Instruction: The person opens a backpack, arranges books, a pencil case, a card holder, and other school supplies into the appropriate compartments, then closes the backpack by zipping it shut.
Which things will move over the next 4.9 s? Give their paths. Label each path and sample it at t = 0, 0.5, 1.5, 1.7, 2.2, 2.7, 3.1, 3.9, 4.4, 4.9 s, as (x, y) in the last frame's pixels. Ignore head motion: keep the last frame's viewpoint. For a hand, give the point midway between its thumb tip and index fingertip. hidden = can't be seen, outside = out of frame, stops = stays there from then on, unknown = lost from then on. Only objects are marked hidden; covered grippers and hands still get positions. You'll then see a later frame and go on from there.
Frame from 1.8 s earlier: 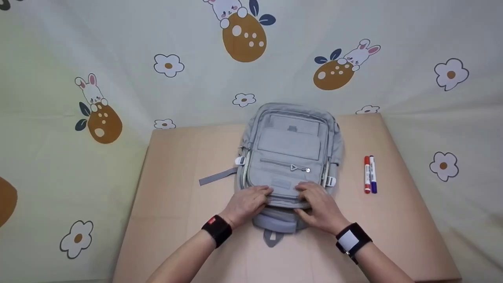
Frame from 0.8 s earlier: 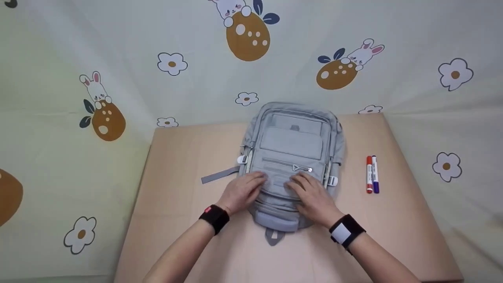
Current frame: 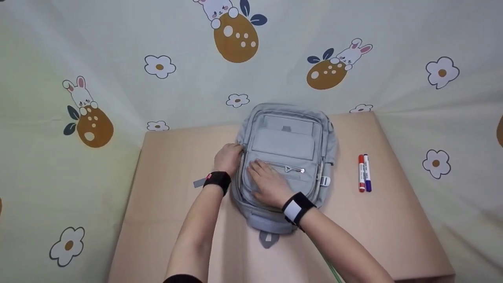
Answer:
left hand: (240, 151) (236, 153) (231, 163) (233, 162) (235, 164) (234, 166) (233, 174) (233, 180) (232, 180) (232, 186)

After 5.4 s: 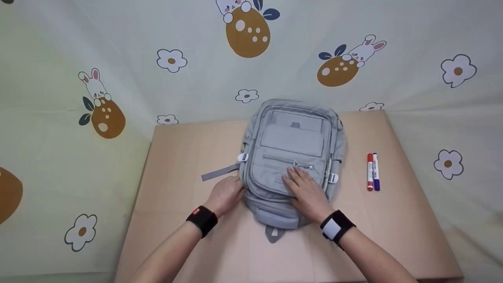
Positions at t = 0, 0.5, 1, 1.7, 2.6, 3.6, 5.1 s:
left hand: (241, 190) (244, 192) (244, 193) (261, 206) (273, 209) (262, 198) (287, 204)
right hand: (285, 188) (287, 192) (298, 197) (297, 194) (287, 206) (279, 207) (306, 208)

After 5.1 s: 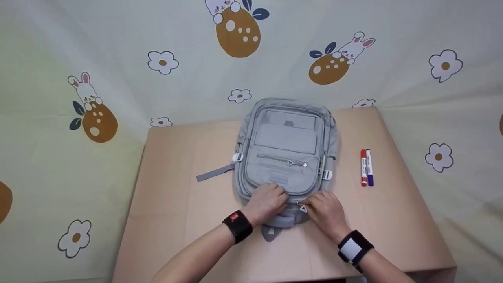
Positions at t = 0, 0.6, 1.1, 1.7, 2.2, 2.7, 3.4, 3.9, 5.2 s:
left hand: (283, 202) (281, 201) (282, 201) (298, 201) (297, 198) (296, 197) (297, 197) (297, 198) (305, 174)
right hand: (301, 205) (309, 204) (318, 199) (318, 200) (321, 197) (328, 180) (331, 160) (331, 154) (318, 163)

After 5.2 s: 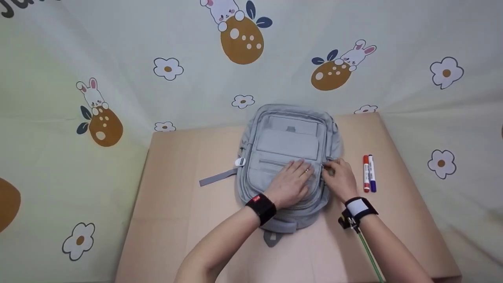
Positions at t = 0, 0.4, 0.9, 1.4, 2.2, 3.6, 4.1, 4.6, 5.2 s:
left hand: (307, 179) (306, 165) (305, 166) (305, 166) (277, 189) (284, 205) (274, 204) (253, 195) (241, 187)
right hand: (320, 169) (321, 169) (323, 177) (316, 199) (316, 201) (285, 208) (287, 199) (289, 198) (275, 197)

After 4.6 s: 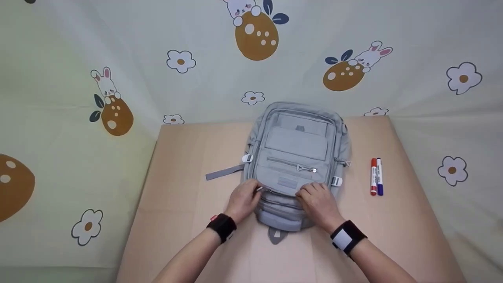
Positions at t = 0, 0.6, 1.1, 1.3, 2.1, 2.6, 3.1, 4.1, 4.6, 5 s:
red-capped marker: (373, 177) (373, 177) (373, 177) (373, 177) (373, 177) (373, 177) (368, 173) (321, 173) (319, 170) (318, 168)
left hand: (259, 192) (247, 183) (245, 169) (247, 155) (272, 172) (272, 156) (273, 153) stops
right hand: (295, 197) (281, 195) (276, 192) (275, 192) (282, 179) (364, 168) (365, 184) (314, 185) (311, 172) (329, 174)

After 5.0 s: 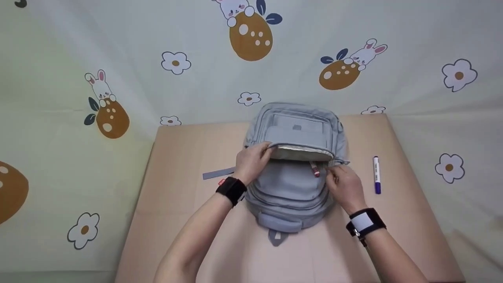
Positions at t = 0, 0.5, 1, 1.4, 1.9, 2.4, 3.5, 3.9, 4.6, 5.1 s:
blue-capped marker: (376, 175) (376, 175) (375, 171) (324, 185) (297, 173) hidden hidden hidden hidden hidden
left hand: (271, 150) (270, 152) (270, 153) (270, 152) (271, 153) (269, 157) (251, 156) (250, 156) (248, 160) (246, 176)
right hand: (325, 173) (376, 178) (373, 182) (340, 202) (302, 178) (301, 178) (288, 198) (284, 194) (261, 178) (261, 178)

